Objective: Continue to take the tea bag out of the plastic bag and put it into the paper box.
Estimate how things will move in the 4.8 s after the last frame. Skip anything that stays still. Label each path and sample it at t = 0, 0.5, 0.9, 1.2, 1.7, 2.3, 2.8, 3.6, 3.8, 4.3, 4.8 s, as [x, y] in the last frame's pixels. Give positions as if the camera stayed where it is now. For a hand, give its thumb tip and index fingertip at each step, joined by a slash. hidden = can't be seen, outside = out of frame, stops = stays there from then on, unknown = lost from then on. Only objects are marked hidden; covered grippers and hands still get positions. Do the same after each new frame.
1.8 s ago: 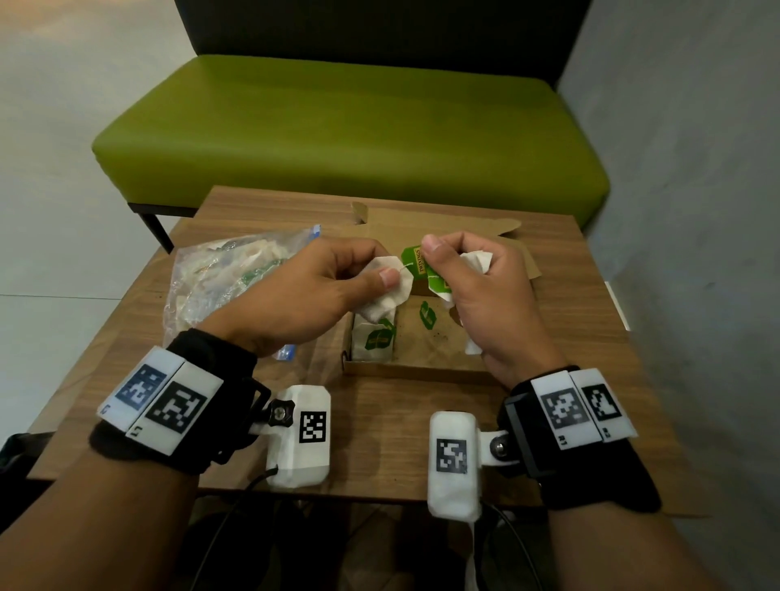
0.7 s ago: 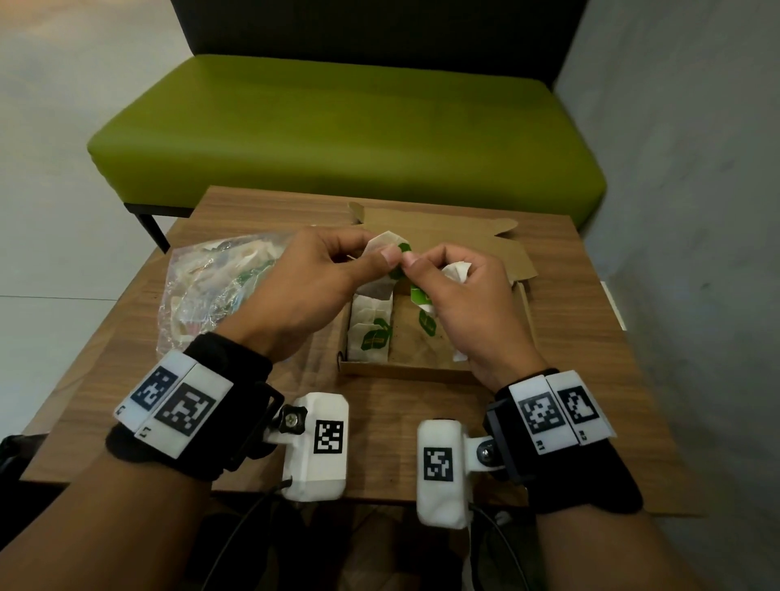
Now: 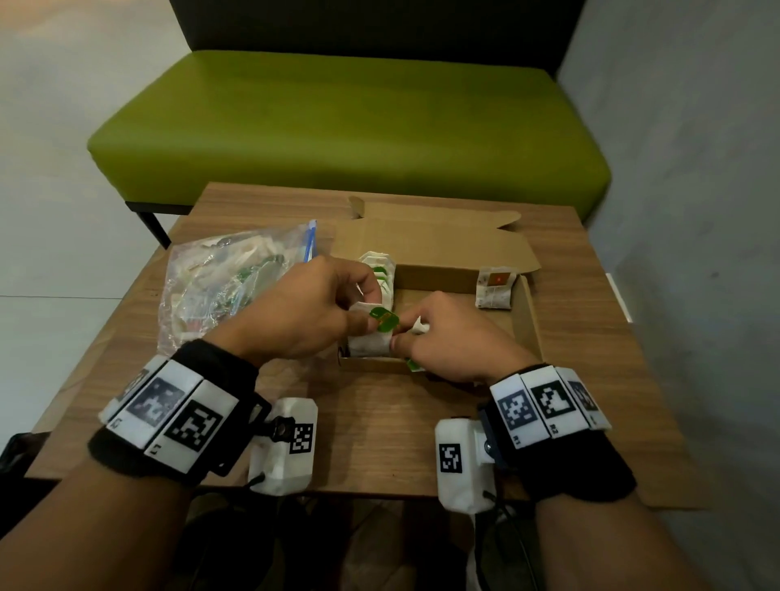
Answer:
white tea bag with green tag: hidden hidden hidden hidden hidden hidden hidden [415, 265] [403, 252] [412, 265] [435, 294]
left hand: [381, 323]/[377, 313] [361, 324]/[373, 315] [360, 326]/[373, 314] [362, 319]/[374, 308] [376, 341]/[379, 320] [366, 329]/[372, 329] [367, 340]/[372, 321] [405, 251]/[410, 251] [394, 245]/[415, 239] [400, 240]/[408, 245] [431, 275]/[431, 272]
right hand: [387, 339]/[379, 341] [389, 346]/[379, 356] [387, 336]/[398, 343] [382, 325]/[394, 336] [392, 335]/[389, 348] [395, 347]/[385, 359] [392, 311]/[391, 329] [447, 238]/[434, 267] [439, 244]/[429, 261] [407, 282]/[409, 292] [510, 240]/[501, 265]

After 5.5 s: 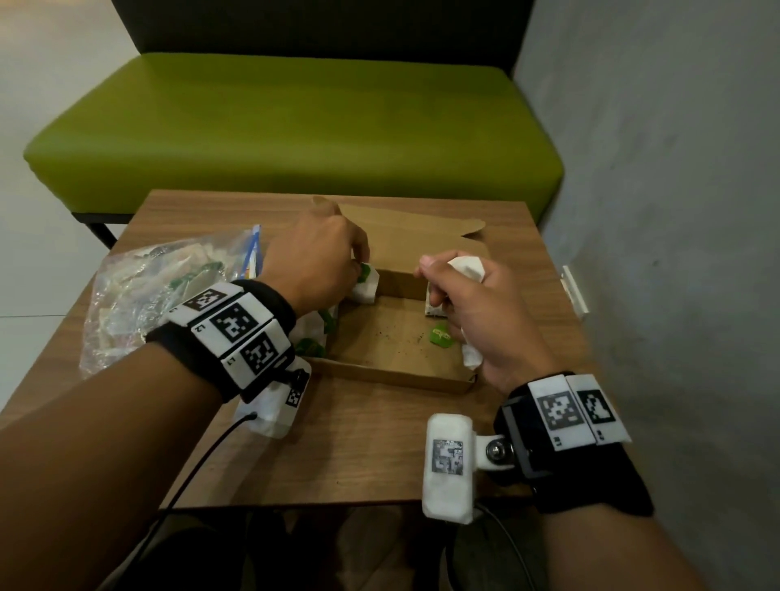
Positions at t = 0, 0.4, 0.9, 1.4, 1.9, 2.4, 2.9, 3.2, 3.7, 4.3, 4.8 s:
white tea bag with green tag: [363, 284] [340, 281] stops
white tea bag with green tag: hidden hidden [431, 334] [397, 280] [353, 254] [342, 260] [334, 258] [341, 279] [350, 306] [351, 283] [351, 283]
white tea bag with green tag: hidden hidden hidden [447, 273] [424, 269] [418, 270] [406, 272] [410, 290] [400, 325] [409, 303] [397, 286]
left hand: [360, 262]/[365, 253] [357, 261]/[350, 232] [431, 321]/[406, 314] [403, 287]/[399, 305] [371, 265]/[374, 263] [346, 235]/[355, 246] [362, 226]/[345, 244] [355, 246]/[351, 251] [358, 282]/[358, 282] [338, 246]/[327, 234] [294, 275]/[283, 288]
right hand: [424, 256]/[416, 272] [440, 236]/[410, 275] [460, 224]/[416, 263] [476, 224]/[451, 248] [381, 244]/[374, 243] [372, 248]/[365, 252] [353, 256]/[348, 256] [362, 274]/[357, 254] [360, 326]/[370, 330] [391, 320]/[376, 291] [383, 283]/[361, 284]

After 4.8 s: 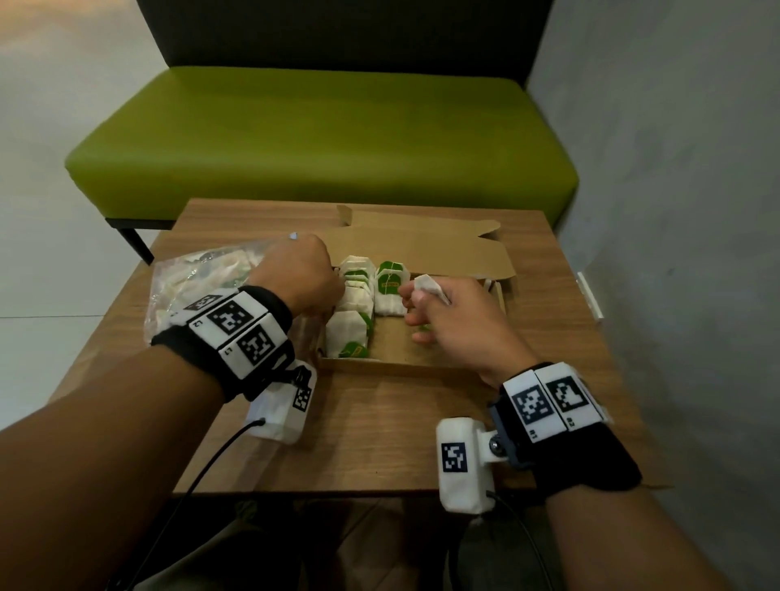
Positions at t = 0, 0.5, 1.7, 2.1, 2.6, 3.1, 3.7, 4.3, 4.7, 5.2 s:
white tea bag with green tag: [429, 290] [425, 278] [411, 233] [404, 241] [400, 256] [391, 226] [387, 264] [380, 282] [382, 287] [395, 271]
left hand: [329, 279]/[319, 291] [390, 231]/[373, 240] [404, 208]/[401, 220] [391, 217]/[401, 235] [393, 241]/[382, 251] [370, 216]/[365, 226] [391, 229]/[403, 245] [401, 261]/[400, 260] [398, 258]/[387, 275] [399, 251]/[406, 256]
right hand: [416, 286]/[395, 288] [400, 282]/[413, 263] [411, 281]/[403, 293] [413, 285]/[411, 299] [459, 245]/[450, 255] [390, 306]/[385, 317] [406, 280]/[401, 287] [408, 276]/[396, 265] [410, 262]/[412, 257] [405, 256]/[417, 249]

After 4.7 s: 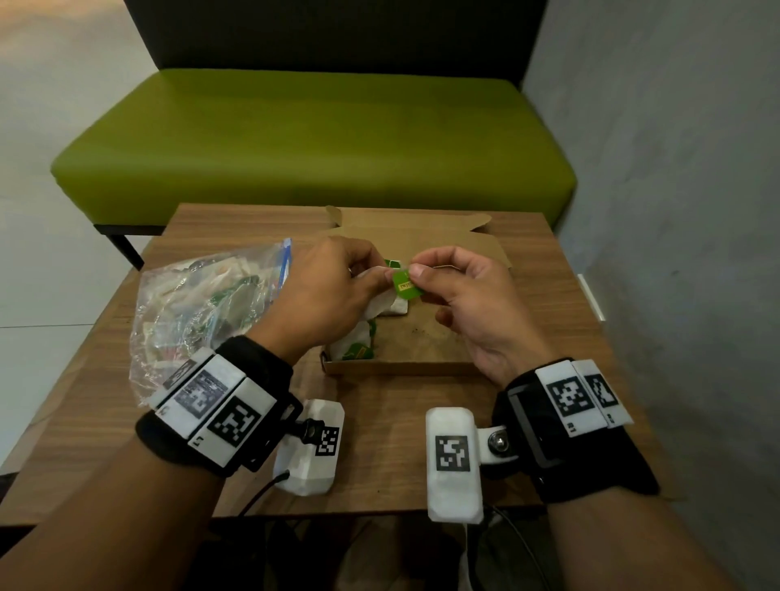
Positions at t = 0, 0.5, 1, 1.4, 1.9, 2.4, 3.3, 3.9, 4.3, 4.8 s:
clear zip plastic bag: [205, 308] [205, 308] [205, 308] [205, 308] [205, 308] [178, 327] [180, 326] [194, 326] [186, 324] [213, 313]
white tea bag with green tag: [381, 296] [395, 279] [403, 306] [390, 300] stops
bunch of green-tagged tea bags: hidden hidden hidden hidden hidden hidden hidden [248, 318] [242, 321] [283, 264]
left hand: [398, 266]/[386, 284] [399, 259]/[406, 264] [347, 263]/[338, 276] [331, 308]/[329, 300] [241, 230]/[238, 251] [179, 331]/[166, 335] [161, 347]/[176, 336] [160, 332]/[166, 329] [147, 334]/[159, 328] [159, 321]/[163, 319]
right hand: [411, 270]/[413, 264] [405, 263]/[418, 256] [399, 299]/[403, 307] [390, 302]/[395, 302] [315, 294]/[319, 297] [254, 319]/[252, 315] [215, 325]/[224, 295] [225, 332]/[232, 317] [226, 314]/[214, 325] [244, 235]/[252, 232]

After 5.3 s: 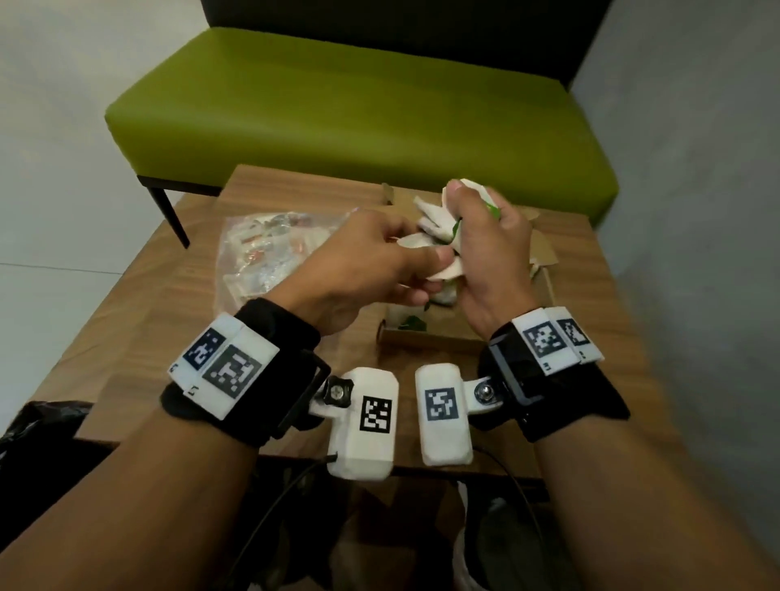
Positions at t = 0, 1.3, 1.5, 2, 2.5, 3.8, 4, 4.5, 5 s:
white tea bag with green tag: [423, 253] [496, 252] [484, 248] [486, 251] [486, 258] [479, 284] stops
bunch of green-tagged tea bags: [453, 219] [517, 258] [524, 249] [511, 251] [514, 252] [492, 271] [491, 279] [504, 282] [506, 261]
left hand: [447, 252]/[443, 250] [476, 245]/[476, 230] [460, 235]/[460, 238] [475, 238]/[473, 206] [468, 232]/[468, 236] [483, 241]/[461, 252] [499, 283]/[482, 277] [481, 244]/[481, 251] [483, 249]/[478, 245]
right hand: [442, 186]/[436, 196] [474, 241]/[476, 244] [482, 236]/[495, 221] [471, 238]/[478, 221] [473, 239]/[478, 226] [510, 215]/[486, 252] [490, 221]/[456, 234] [502, 243]/[485, 255] [499, 242]/[496, 243]

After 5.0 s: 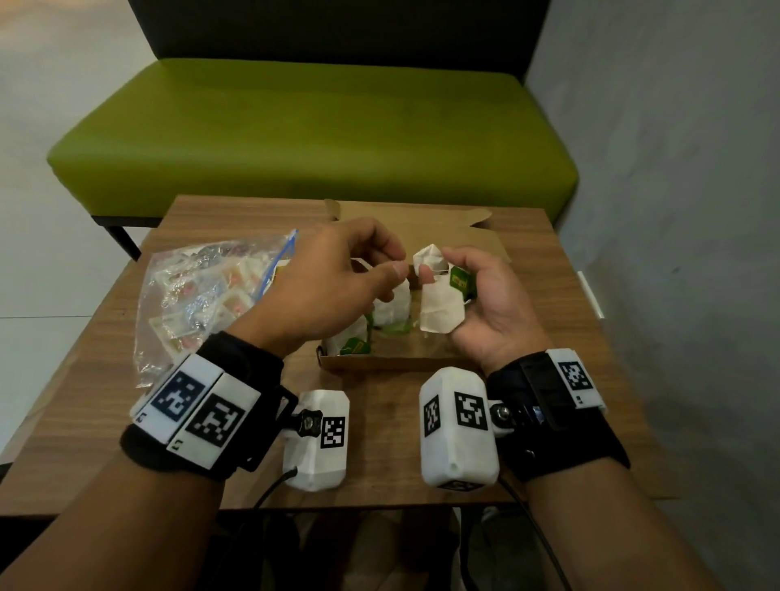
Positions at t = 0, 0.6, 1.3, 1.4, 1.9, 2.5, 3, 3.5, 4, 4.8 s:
white tea bag with green tag: [441, 308] [441, 341] [406, 263] [397, 247] [424, 259] [414, 239] [424, 229] [421, 220] [354, 180] [392, 188]
bunch of green-tagged tea bags: [441, 271] [480, 257] [467, 283] [484, 285] [456, 284] [443, 289] [453, 283] [444, 283] [465, 292] [419, 302]
left hand: [409, 262]/[405, 257] [463, 308]/[439, 266] [403, 247]/[395, 237] [388, 232]/[381, 225] [413, 225]/[404, 208] [392, 217]/[396, 225] [405, 234]/[402, 239] [433, 231]/[393, 222] [335, 157]/[342, 177] [378, 160]/[383, 190]
right hand: [433, 251]/[427, 253] [476, 221]/[488, 231] [455, 235]/[450, 249] [474, 243]/[479, 251] [419, 250]/[420, 253] [418, 237]/[411, 251] [432, 226]/[426, 241] [429, 222]/[422, 235] [453, 233]/[456, 251] [374, 278]/[370, 282]

